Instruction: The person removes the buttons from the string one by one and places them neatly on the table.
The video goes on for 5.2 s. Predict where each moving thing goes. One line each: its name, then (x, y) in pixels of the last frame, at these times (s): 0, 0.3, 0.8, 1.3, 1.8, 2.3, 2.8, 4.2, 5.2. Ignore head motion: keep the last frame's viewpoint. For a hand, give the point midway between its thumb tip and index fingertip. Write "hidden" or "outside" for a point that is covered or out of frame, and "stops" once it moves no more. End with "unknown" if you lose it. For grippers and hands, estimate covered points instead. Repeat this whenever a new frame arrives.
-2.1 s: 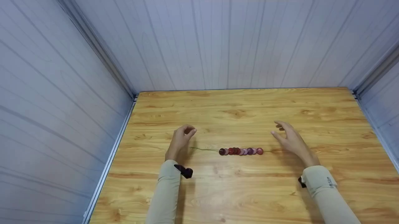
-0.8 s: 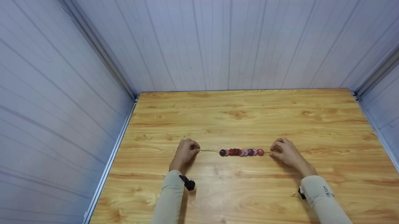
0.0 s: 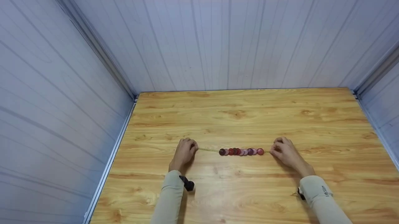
left hand: (196, 146) (193, 145) (188, 142) (185, 138) (187, 141) (190, 143) stops
right hand: (270, 150) (270, 149) (272, 146) (270, 145) (271, 146) (272, 146) (271, 146) (269, 147) (262, 145)

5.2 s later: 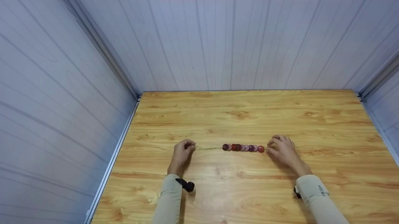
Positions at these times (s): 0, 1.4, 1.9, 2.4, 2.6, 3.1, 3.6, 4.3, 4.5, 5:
red button: (261, 149) (261, 148) (261, 149) (262, 148) (263, 148) (266, 148) (269, 147) (272, 147) (273, 147) (276, 147)
right hand: (265, 146) (259, 147) (259, 148) (260, 148) (261, 147) (264, 147) (267, 147) (270, 147) (271, 147) (274, 147)

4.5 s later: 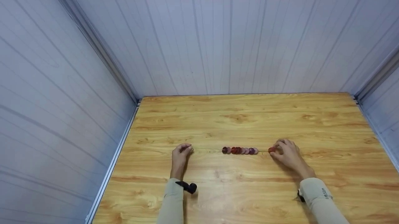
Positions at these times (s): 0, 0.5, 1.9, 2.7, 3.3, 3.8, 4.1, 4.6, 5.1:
red button: (272, 150) (275, 149) (283, 147) (298, 142) (304, 141) stops
right hand: (270, 150) (273, 149) (282, 147) (296, 141) (303, 140) (304, 141) (304, 140) (303, 136) (288, 131)

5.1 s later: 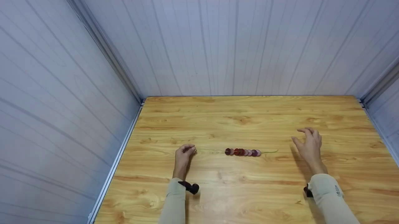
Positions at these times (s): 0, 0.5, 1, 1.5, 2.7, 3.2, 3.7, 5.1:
pale pink button: (259, 153) (259, 153) (259, 153) (259, 153) (259, 153) (260, 153) (263, 152) (274, 152)
right hand: (292, 133) (277, 135) (267, 140) (259, 146) (256, 151) (258, 151) (261, 151) (272, 151)

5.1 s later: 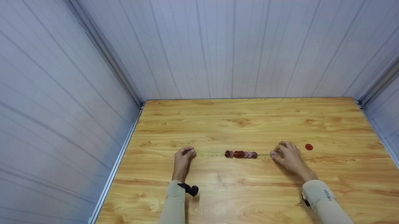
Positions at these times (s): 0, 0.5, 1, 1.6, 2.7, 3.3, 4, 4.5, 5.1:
pale pink button: (273, 154) (277, 154) (280, 153) (289, 148) (295, 146) (297, 146) hidden hidden (297, 146)
right hand: (271, 153) (274, 152) (279, 152) (287, 147) (294, 143) (295, 144) (287, 138) (274, 138) (262, 144)

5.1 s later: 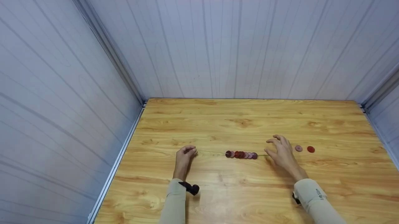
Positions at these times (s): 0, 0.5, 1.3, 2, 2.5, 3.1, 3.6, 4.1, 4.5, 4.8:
dark purple button: (254, 156) (254, 156) (254, 155) (256, 155) (258, 156) (264, 156) (269, 156) (273, 156) (276, 156) (279, 156)
right hand: (264, 145) (257, 149) (252, 155) (253, 156) (256, 155) (262, 156) (267, 156) (271, 156) (275, 156) (277, 156)

